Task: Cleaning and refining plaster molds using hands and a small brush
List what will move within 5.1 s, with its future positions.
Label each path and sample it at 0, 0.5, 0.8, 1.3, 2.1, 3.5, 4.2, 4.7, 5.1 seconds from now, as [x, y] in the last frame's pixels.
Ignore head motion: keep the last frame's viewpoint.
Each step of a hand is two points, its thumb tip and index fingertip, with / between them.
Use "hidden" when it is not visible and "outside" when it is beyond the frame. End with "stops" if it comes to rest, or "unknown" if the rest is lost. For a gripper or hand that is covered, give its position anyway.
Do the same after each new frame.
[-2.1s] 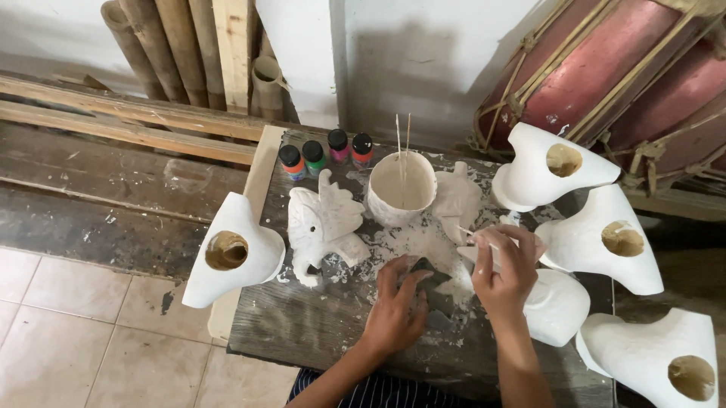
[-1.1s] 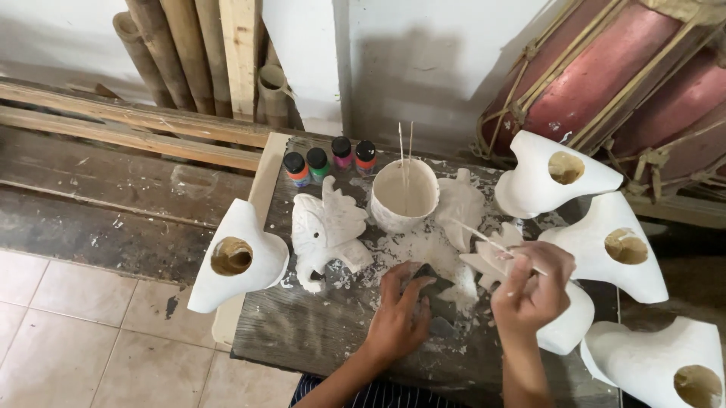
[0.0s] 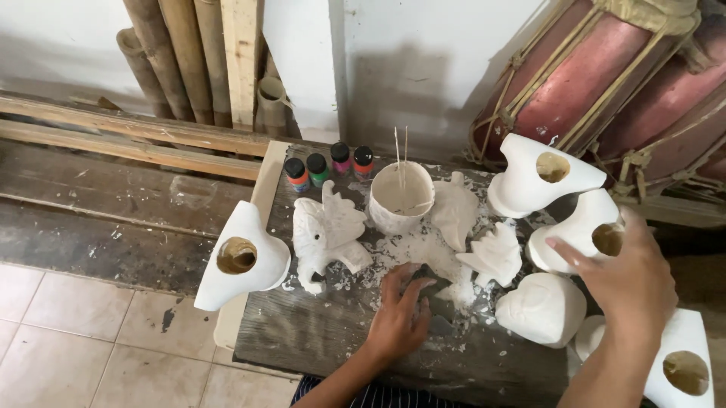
white plaster torso figure: [584, 235] [652, 253] [567, 309] [489, 307] [477, 327] [449, 282] [441, 264] [405, 275] [425, 288]
left hand: [424, 302]/[431, 282] [428, 305]/[435, 284] [489, 356]/[471, 263] [443, 339]/[442, 297] [394, 331]/[459, 311] [433, 306]/[486, 359] [392, 288]/[435, 298] [366, 306]/[410, 326] [416, 332]/[427, 337]
right hand: [551, 241]/[620, 211] [636, 353]/[642, 260] [614, 355]/[625, 258] [555, 345]/[534, 255] outside/[543, 263] [457, 349]/[446, 301] [520, 314]/[472, 257] [514, 284]/[495, 295] [511, 204]/[499, 212]

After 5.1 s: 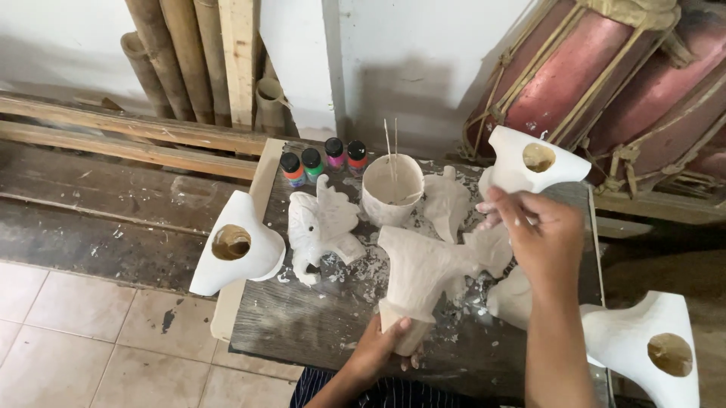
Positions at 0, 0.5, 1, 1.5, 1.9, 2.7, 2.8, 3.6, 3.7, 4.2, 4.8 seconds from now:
white plaster torso figure: [420, 278] [419, 275] [420, 273] [421, 267] [420, 262] stops
small thin paintbrush: [406, 198] [400, 187] [394, 176] [381, 180] [435, 166] [469, 277] [471, 273] [485, 266] [479, 282] [474, 267] [468, 275]
left hand: [410, 319]/[422, 326] [418, 327]/[417, 303] [423, 330]/[395, 276] [420, 314]/[394, 288] [417, 305]/[394, 280] stops
right hand: [497, 188]/[487, 197] [405, 202]/[417, 184] [394, 183]/[401, 185] [377, 189]/[382, 189] [451, 162]/[450, 169] [502, 284]/[493, 273] [505, 284]/[497, 271] [524, 279]/[513, 269] [515, 287]/[502, 279] [511, 281]/[498, 271] [500, 285]/[486, 277]

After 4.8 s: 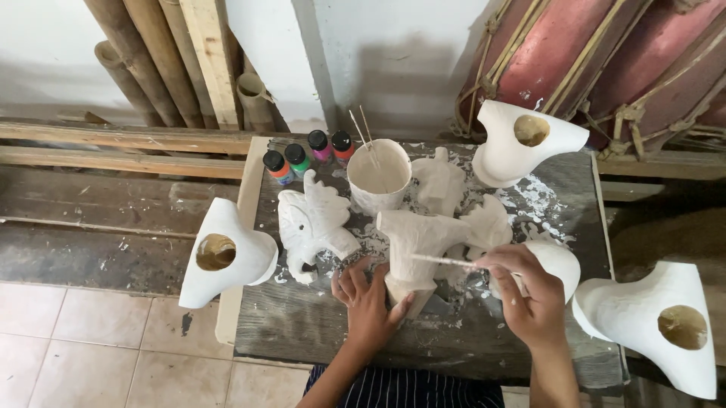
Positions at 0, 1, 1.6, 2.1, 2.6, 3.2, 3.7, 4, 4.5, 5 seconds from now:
small thin paintbrush: [463, 263] [473, 261] [485, 246] [478, 265] [469, 269] [450, 225] [404, 188] [380, 169] [457, 227] [455, 237]
right hand: [497, 270]/[482, 263] [511, 276]/[497, 267] [526, 269]/[511, 260] [519, 268]/[501, 262] [510, 267]/[489, 261] [493, 224]/[479, 225] [368, 179]/[386, 189] [395, 154]/[388, 163] [501, 227]/[485, 222] [494, 231]/[478, 230]

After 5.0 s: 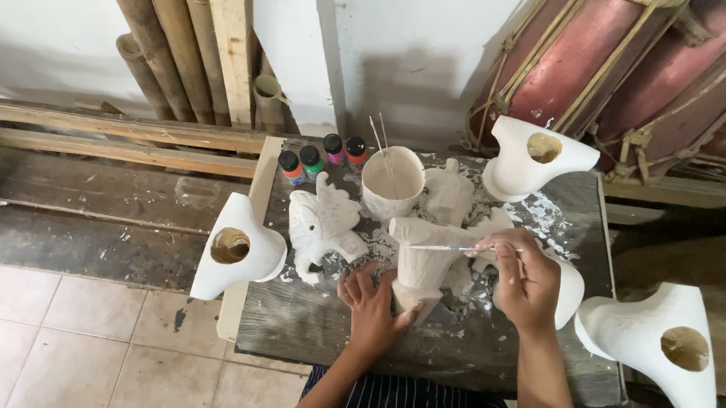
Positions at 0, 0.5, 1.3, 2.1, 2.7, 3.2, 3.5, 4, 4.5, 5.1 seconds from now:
small thin paintbrush: [465, 248] [470, 249] [464, 248] [453, 245] [458, 250] [473, 264] [470, 274] [471, 260] [458, 263] [396, 172]
right hand: [504, 245]/[489, 243] [519, 245]/[498, 246] [503, 246]/[487, 243] [487, 248]/[470, 246] [494, 252]/[478, 254] [513, 263]/[492, 263] [502, 270]/[484, 268] [504, 259]/[485, 258] [486, 268]/[471, 271] [396, 173]/[398, 175]

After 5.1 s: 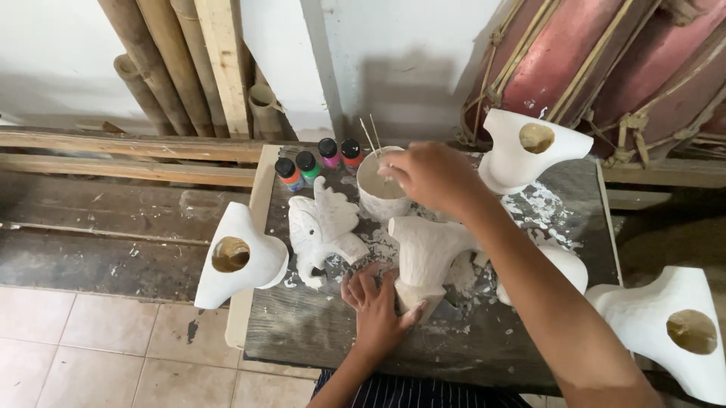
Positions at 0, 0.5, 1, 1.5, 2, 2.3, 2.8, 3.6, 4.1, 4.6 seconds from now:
small thin paintbrush: [387, 171] [398, 168] [501, 283] [477, 291] [471, 295] [501, 299] [500, 299] [452, 291] [462, 296] [453, 292]
right hand: [387, 172]/[390, 174] [416, 153]/[409, 160] [548, 277]/[530, 280] [517, 286]/[500, 290] [510, 294]/[493, 296] [541, 297]/[523, 300] [542, 297]/[522, 299] [484, 288]/[469, 291] [498, 293]/[481, 295] [488, 291]/[472, 293]

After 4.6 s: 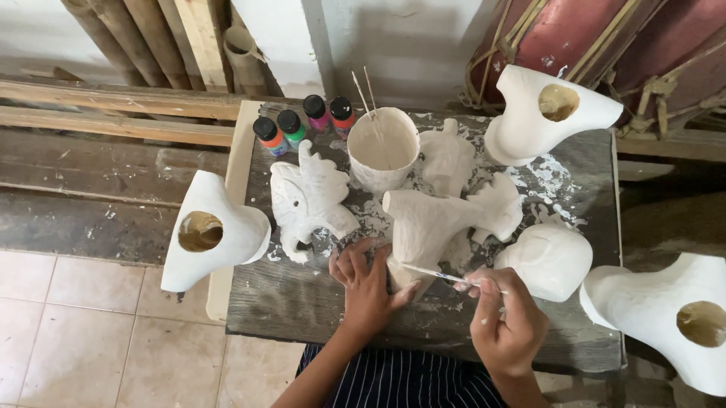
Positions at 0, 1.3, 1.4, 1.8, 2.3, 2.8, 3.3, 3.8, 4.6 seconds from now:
small thin paintbrush: [453, 279] [438, 278] [425, 273] [463, 288] [463, 285] [450, 281] [436, 281] [449, 283] [466, 279]
right hand: [492, 280]/[473, 280] [468, 279]/[455, 280] [451, 276]/[441, 278] [495, 290]/[478, 290] [505, 292]/[485, 291] [484, 292]/[474, 284] [476, 287]/[458, 284] [489, 287]/[473, 283] [510, 286]/[497, 283]

